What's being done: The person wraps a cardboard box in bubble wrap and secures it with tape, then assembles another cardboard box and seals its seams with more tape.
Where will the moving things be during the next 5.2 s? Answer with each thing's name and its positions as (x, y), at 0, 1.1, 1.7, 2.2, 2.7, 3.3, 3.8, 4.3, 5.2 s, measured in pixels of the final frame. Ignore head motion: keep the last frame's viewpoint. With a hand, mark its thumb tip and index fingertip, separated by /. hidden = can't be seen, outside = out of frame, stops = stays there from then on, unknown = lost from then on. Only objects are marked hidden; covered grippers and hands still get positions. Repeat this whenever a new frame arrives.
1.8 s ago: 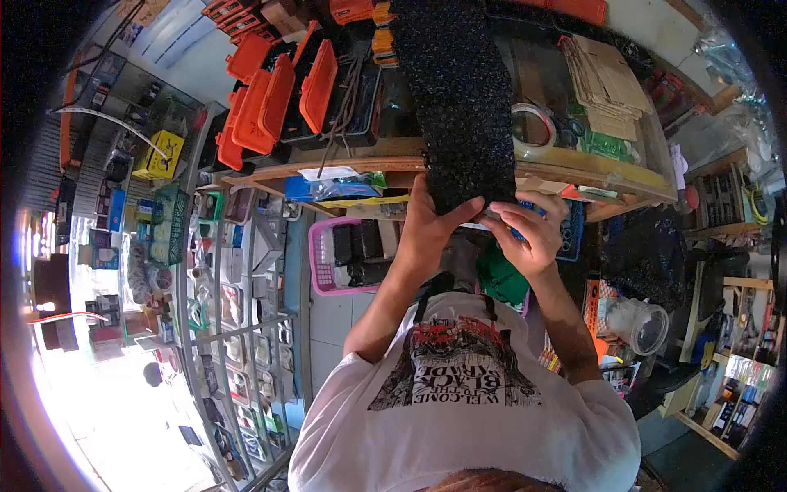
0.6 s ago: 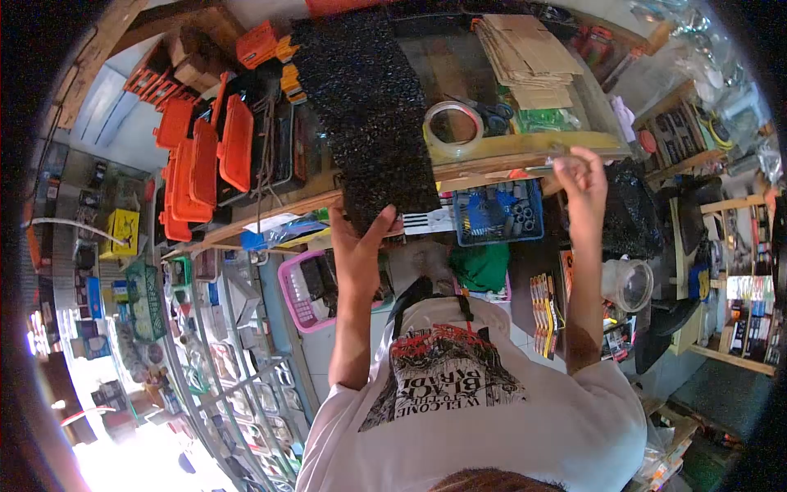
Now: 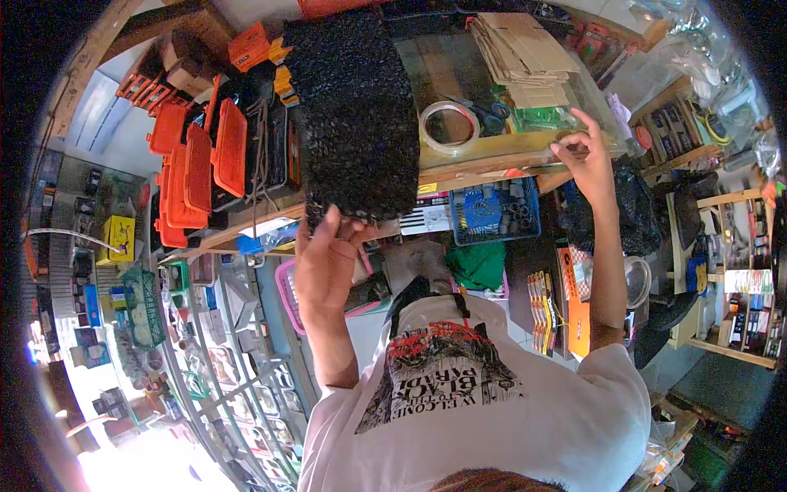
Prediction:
black bubble wrap sheet: (357, 117) (308, 87) (345, 117) (349, 141) (344, 97) (371, 166) (368, 167) (347, 108) (358, 99)
small brown cardboard box: hidden (383, 110) (477, 78) (366, 102) (354, 133) (367, 133) (360, 134) hidden hidden
left hand: (324, 216)/(330, 200) (256, 193)/(263, 195) (349, 224)/(356, 223) (349, 235)/(355, 231) (356, 235)/(359, 222) (356, 237)/(360, 224) (337, 224)/(360, 217) (331, 152)/(289, 123) (342, 118)/(317, 134)
right hand: (556, 148)/(571, 112) (397, 113)/(387, 81) (520, 68)/(500, 72) (391, 106)/(383, 81) (385, 151)/(360, 118) (398, 152)/(371, 119) (435, 182)/(373, 150) (399, 132)/(402, 119) (397, 105)/(413, 102)

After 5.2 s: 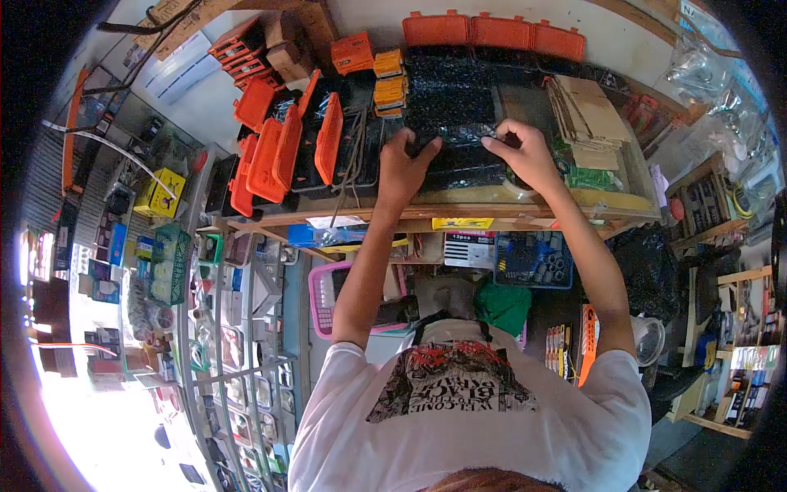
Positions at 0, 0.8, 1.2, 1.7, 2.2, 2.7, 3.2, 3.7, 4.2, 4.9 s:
black bubble wrap sheet: (453, 129) (446, 126) (452, 120) (460, 133) (459, 128) (453, 138) (446, 131) (450, 140) (455, 150) (456, 170)
left hand: (436, 142)/(411, 150) (434, 136)/(420, 132) (462, 141)/(443, 100) (457, 178)/(453, 130) (456, 156)/(449, 110) (452, 180)/(446, 128) (458, 91)/(453, 70) (428, 114)/(434, 103) (453, 132)/(450, 117) (440, 182)/(453, 169)
right hand: (485, 143)/(497, 143) (470, 180)/(460, 146) (468, 157)/(461, 129) (459, 144)/(459, 123) (471, 138)/(470, 122) (465, 138)/(467, 122) (459, 126)/(460, 122) (452, 123)/(460, 128) (462, 152)/(474, 138) (484, 188)/(486, 144)

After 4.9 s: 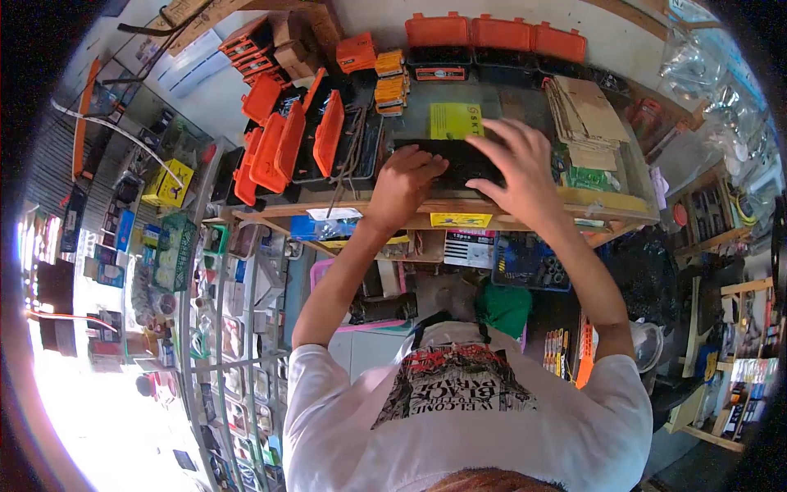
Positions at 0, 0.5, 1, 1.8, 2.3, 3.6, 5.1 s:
black bubble wrap sheet: (450, 166) (449, 157) (453, 145) (453, 146) (442, 149) stops
roll of clear tape: (520, 170) (520, 170) (520, 175) (544, 187) (548, 232) (482, 365) (482, 372)
left hand: (433, 176)/(445, 163) (435, 187)/(446, 162) (437, 172)/(443, 152) (470, 191)/(463, 159) (524, 266)/(532, 230) (468, 350)/(476, 341) (484, 340)/(480, 329)
right hand: (474, 181)/(475, 138) (477, 176)/(462, 165) (517, 185)/(510, 162) (558, 221)/(560, 211) (557, 273)/(562, 262) (480, 378)/(479, 377) (556, 166)/(556, 151)

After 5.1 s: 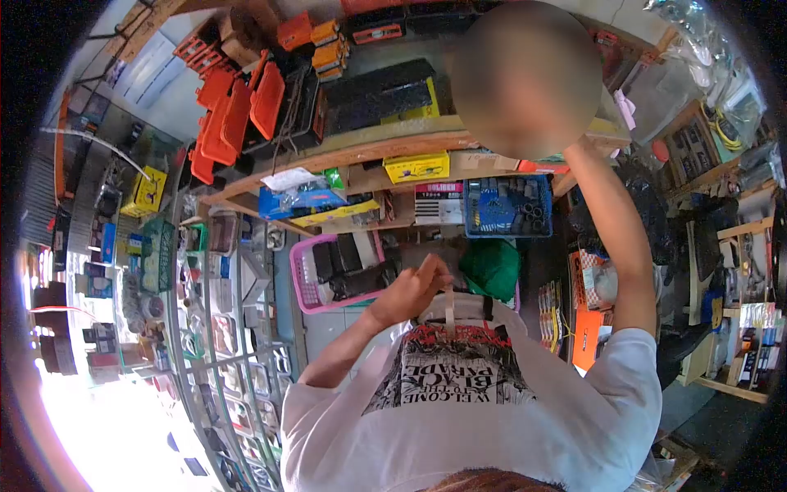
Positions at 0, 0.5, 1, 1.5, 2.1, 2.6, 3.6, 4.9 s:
roll of clear tape: (450, 317) (445, 318) (447, 319) (449, 321) (450, 318) (456, 313) (446, 248) (484, 90)
dark-handled scissors: hidden hidden (498, 303) (490, 302) (489, 292) (498, 113) (488, 96) (488, 96)
strip of clear tape: hidden hidden hidden hidden (440, 290) (449, 289) (414, 236) (434, 134)
left hand: (448, 282)/(441, 270) (446, 279)/(439, 274) (454, 282)/(446, 274) (454, 283)/(447, 272) (454, 296)/(445, 268) (460, 291)/(450, 271) (422, 238)/(415, 236) (440, 151)/(434, 133)
right hand: (501, 93)/(498, 80) (517, 113)/(505, 92) (516, 313)/(496, 293) (508, 311)/(488, 298) (509, 298)/(492, 281) (512, 127)/(516, 112) (444, 287)/(450, 276) (503, 111)/(490, 94)

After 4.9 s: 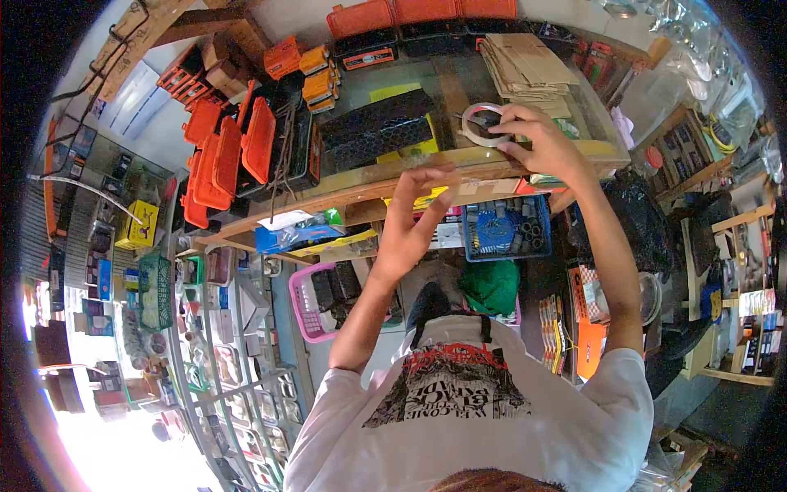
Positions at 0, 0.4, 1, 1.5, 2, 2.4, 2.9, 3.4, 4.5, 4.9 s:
strip of clear tape: (440, 180) (449, 200) (428, 186) (407, 167) (413, 162) (382, 125) (384, 118) (381, 106) hidden hidden
left hand: (447, 199)/(440, 178) (439, 224)/(436, 201) (402, 196)/(397, 171) (373, 137)/(372, 111) (367, 151)/(377, 130) (364, 153)/(375, 131) (370, 130)/(372, 118) (373, 123)/(368, 108) (393, 167)/(375, 121) (398, 169)/(379, 118)
right hand: (506, 145)/(493, 127) (467, 214)/(469, 170) (433, 194)/(442, 168) (426, 177)/(422, 160) (424, 170)/(424, 153) (400, 136)/(379, 111) (397, 116)/(378, 91) (390, 103)/(374, 80) (420, 168)/(405, 129) (417, 165)/(401, 132)

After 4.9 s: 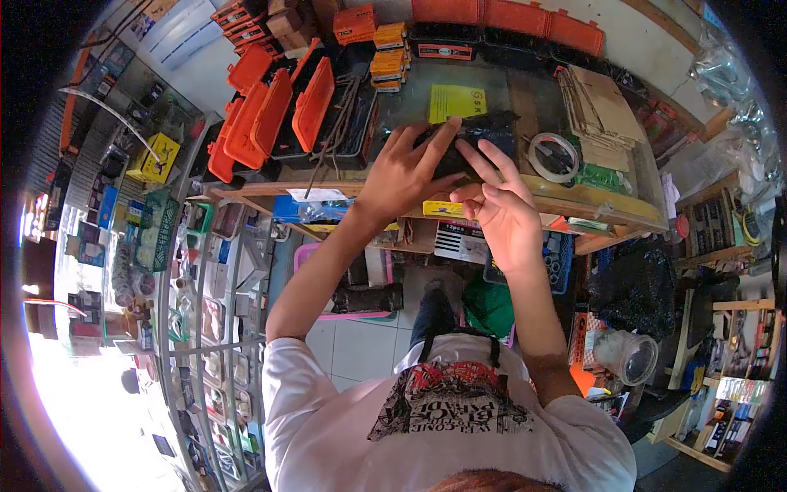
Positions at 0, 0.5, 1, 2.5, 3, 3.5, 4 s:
black bubble wrap sheet: (453, 144) (456, 144) (451, 136) (489, 216) (435, 339) (363, 356) (324, 268)
left hand: (462, 180)/(462, 121) (455, 180)/(460, 133) (453, 168)/(452, 127) (475, 218)/(451, 186) (422, 339)/(421, 340) (356, 356)/(362, 355) (331, 454)/(331, 448)
right hand: (493, 186)/(479, 143) (493, 188)/(478, 147) (489, 204)/(469, 173) (519, 296)/(510, 285) (440, 341)/(441, 325) (365, 355)/(371, 345) (322, 273)/(333, 259)

